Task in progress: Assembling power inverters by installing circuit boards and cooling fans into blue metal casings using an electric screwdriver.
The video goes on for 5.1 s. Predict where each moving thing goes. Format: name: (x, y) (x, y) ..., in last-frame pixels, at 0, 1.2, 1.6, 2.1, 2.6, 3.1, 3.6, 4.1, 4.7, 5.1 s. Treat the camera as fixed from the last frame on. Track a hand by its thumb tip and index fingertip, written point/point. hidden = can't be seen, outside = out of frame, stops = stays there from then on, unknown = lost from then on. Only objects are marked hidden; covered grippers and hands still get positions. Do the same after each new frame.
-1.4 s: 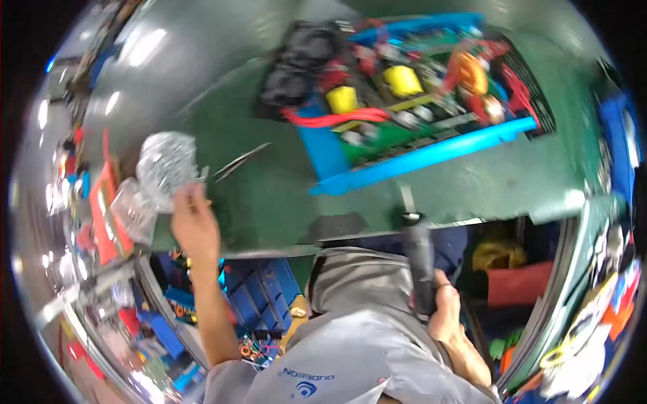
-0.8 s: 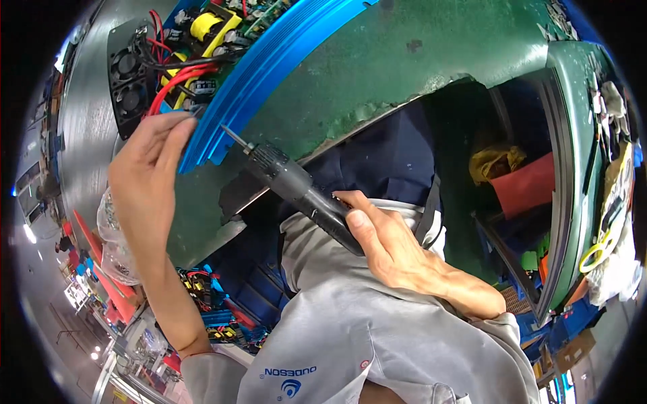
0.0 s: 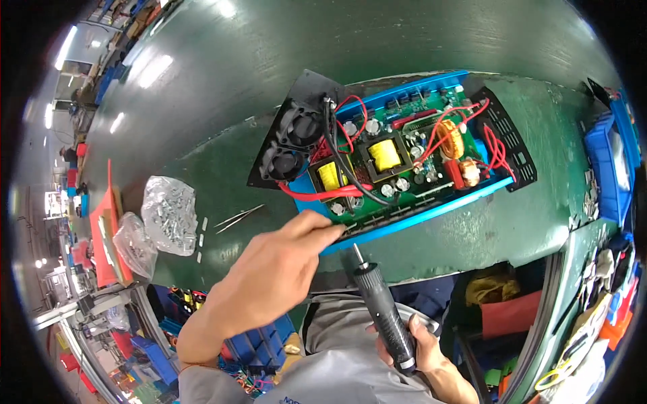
blue-cased power inverter: (399, 160) (452, 173) (456, 170) (448, 178) (425, 191) (411, 174) (391, 173) stops
black electric screwdriver: (384, 311) (559, 202) (574, 165) stops
metal tweezers: (238, 218) (238, 218) (238, 218) (238, 218) (238, 218) (238, 218) (282, 201) (290, 241) (295, 253) (368, 255)
small metal strip: (204, 223) (204, 223) (204, 223) (204, 223) (204, 223) (204, 223) (225, 215) (248, 207) (364, 253) (434, 259)
left hand: (316, 249)/(333, 232) (478, 360)/(529, 326) (378, 117)/(395, 91) (386, 212)/(366, 189) (392, 263)/(367, 258) (386, 261)/(371, 252) (275, 229)/(255, 209) (286, 257)/(279, 250) (283, 257)/(281, 243) (384, 262)/(377, 234)
right hand: (416, 313)/(365, 329) (555, 244)/(575, 221) (423, 277)/(441, 230) (571, 224)/(545, 212) (544, 259)/(534, 252) (516, 222)/(509, 209) (348, 197)/(327, 186) (245, 207)/(242, 200) (374, 262)/(366, 244) (446, 258)/(436, 247)

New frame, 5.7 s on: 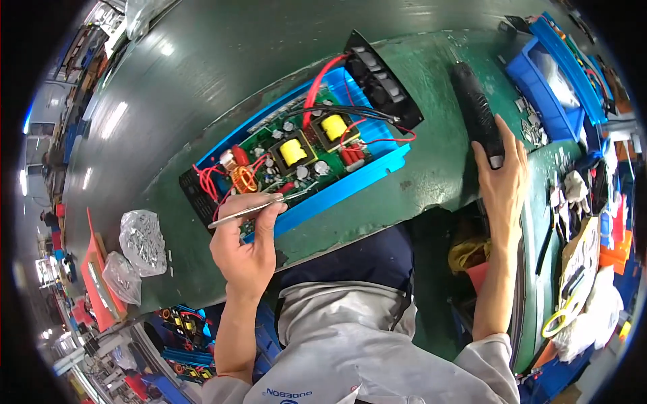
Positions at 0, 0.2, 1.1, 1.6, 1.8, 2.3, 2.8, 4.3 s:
black electric screwdriver: (478, 113) (475, 178) (364, 253) (383, 259) (385, 261) (381, 257) (381, 259) (436, 244)
metal tweezers: (248, 211) (252, 212) (255, 185) (297, 209) (295, 209) (297, 218) (315, 213) (198, 238)
left hand: (268, 206)/(260, 198) (273, 201)/(269, 198) (280, 179)/(271, 170) (311, 198)/(306, 191) (309, 201)/(299, 190) (310, 207)/(301, 197) (295, 214)/(298, 188) (190, 245)/(181, 237)
right hand: (480, 149)/(499, 123) (461, 222)/(486, 194) (359, 302)/(366, 267) (414, 262)/(369, 294) (417, 263)/(373, 297) (414, 286)/(372, 305) (420, 276)/(371, 295) (460, 254)/(428, 247)

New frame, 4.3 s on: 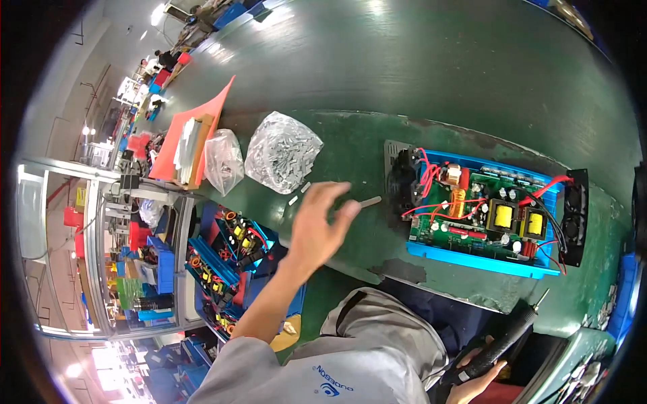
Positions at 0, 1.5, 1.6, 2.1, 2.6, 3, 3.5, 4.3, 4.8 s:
blue-cased power inverter: (485, 214) (481, 214) (480, 215) (486, 213) (490, 211) (494, 213) (490, 212) (490, 206) (473, 206)
black electric screwdriver: (500, 341) (447, 311) (447, 312) (448, 307) (446, 331) (445, 332) (446, 330) (443, 336) (472, 337)
small metal strip: (305, 187) (471, 227) (469, 227) hidden hidden hidden hidden hidden hidden
left hand: (337, 203)/(331, 190) (467, 220)/(476, 219) (464, 222)/(473, 221) (469, 222)/(474, 221) (465, 245)/(470, 239) (469, 249)/(476, 243) (464, 249)/(472, 241) (467, 260)/(486, 244) (359, 188)/(357, 174)
right hand: (503, 359)/(486, 338) (460, 342)/(446, 323) (459, 343)/(447, 324) (458, 342)/(451, 321) (473, 343)/(423, 338) (472, 344)/(425, 339) (472, 346)/(428, 341) (467, 350)/(424, 344) (481, 356)/(467, 340)

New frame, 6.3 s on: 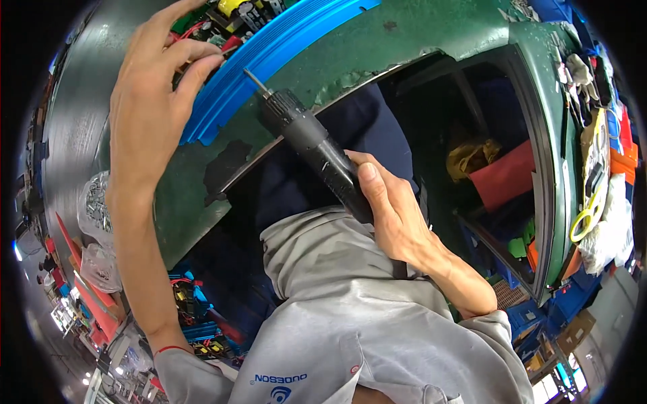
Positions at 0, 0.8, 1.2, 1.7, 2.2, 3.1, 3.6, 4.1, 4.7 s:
blue-cased power inverter: (243, 40) (237, 43) (238, 25) (226, 28) (235, 24) (225, 46) (225, 46) (218, 51) (243, 43)
black electric screwdriver: (318, 151) (315, 149) (341, 177) (346, 174) (336, 183) (314, 172) (292, 175) (286, 181) (300, 197)
left hand: (205, 60)/(210, 47) (206, 60)/(215, 49) (215, 90)/(222, 76) (231, 115)/(226, 83) (220, 103)/(227, 77) (108, 220)/(107, 225) (89, 161)/(92, 156) (173, 87)/(172, 79) (174, 106)/(174, 98)
right hand: (364, 163)/(344, 165) (366, 155)/(332, 163) (381, 161)/(324, 212) (396, 161)/(343, 222) (378, 184)/(336, 223) (363, 183)/(342, 192) (346, 182)/(320, 186) (342, 180)/(309, 191) (338, 174)/(291, 238)

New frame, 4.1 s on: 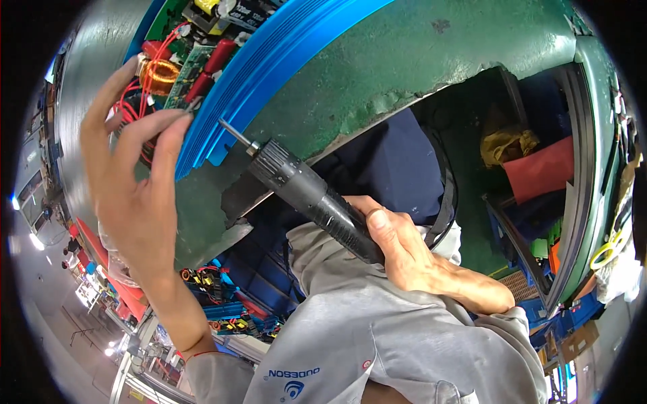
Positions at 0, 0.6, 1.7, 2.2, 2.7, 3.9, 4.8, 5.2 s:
blue-cased power inverter: (217, 56) (237, 35) (199, 45) outside hidden hidden hidden hidden
blue-cased power inverter: hidden hidden hidden hidden hidden (188, 85) outside outside
black electric screwdriver: (311, 200) (328, 222) (375, 209) outside hidden hidden hidden hidden
metal tweezers: (171, 210) (171, 210) (171, 210) (171, 210) hidden (166, 192) outside (270, 24)
left hand: (166, 120)/(163, 110) (174, 134)/(172, 127) (214, 171)/(183, 141) (129, 60)/(115, 62) (124, 173)/(112, 165) (165, 221)/(159, 211) outside (249, 8)/(229, 44)
right hand: (371, 209)/(337, 204) (367, 201)/(316, 255) (423, 213)/(378, 227) (527, 58)/(537, 26) unknown

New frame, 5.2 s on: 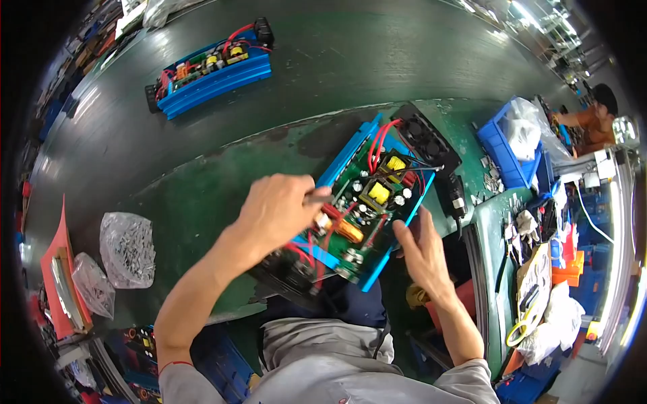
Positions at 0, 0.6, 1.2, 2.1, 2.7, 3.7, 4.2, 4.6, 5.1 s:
blue-cased power inverter: (362, 202) (321, 199) (320, 203) (306, 190) (307, 204) (299, 204) (299, 205) (291, 209) (298, 200)
metal tweezers: (318, 198) (328, 275) (279, 255) (295, 280) hidden hidden hidden hidden hidden
left hand: (324, 194)/(302, 203) (329, 277)/(329, 266) (281, 243)/(270, 236) (276, 253)/(286, 238) (244, 280)/(222, 263) (248, 277)/(232, 271) (234, 286)/(213, 282) (217, 295)/(205, 289) (143, 288)/(136, 281)
right hand: (401, 224)/(409, 202) (350, 161)/(336, 144) (448, 261)/(430, 245) (447, 217)/(454, 205) (391, 231)/(401, 209) (372, 237)/(380, 214) (390, 229)/(394, 202) (385, 188)/(381, 169) (414, 219)/(410, 209)

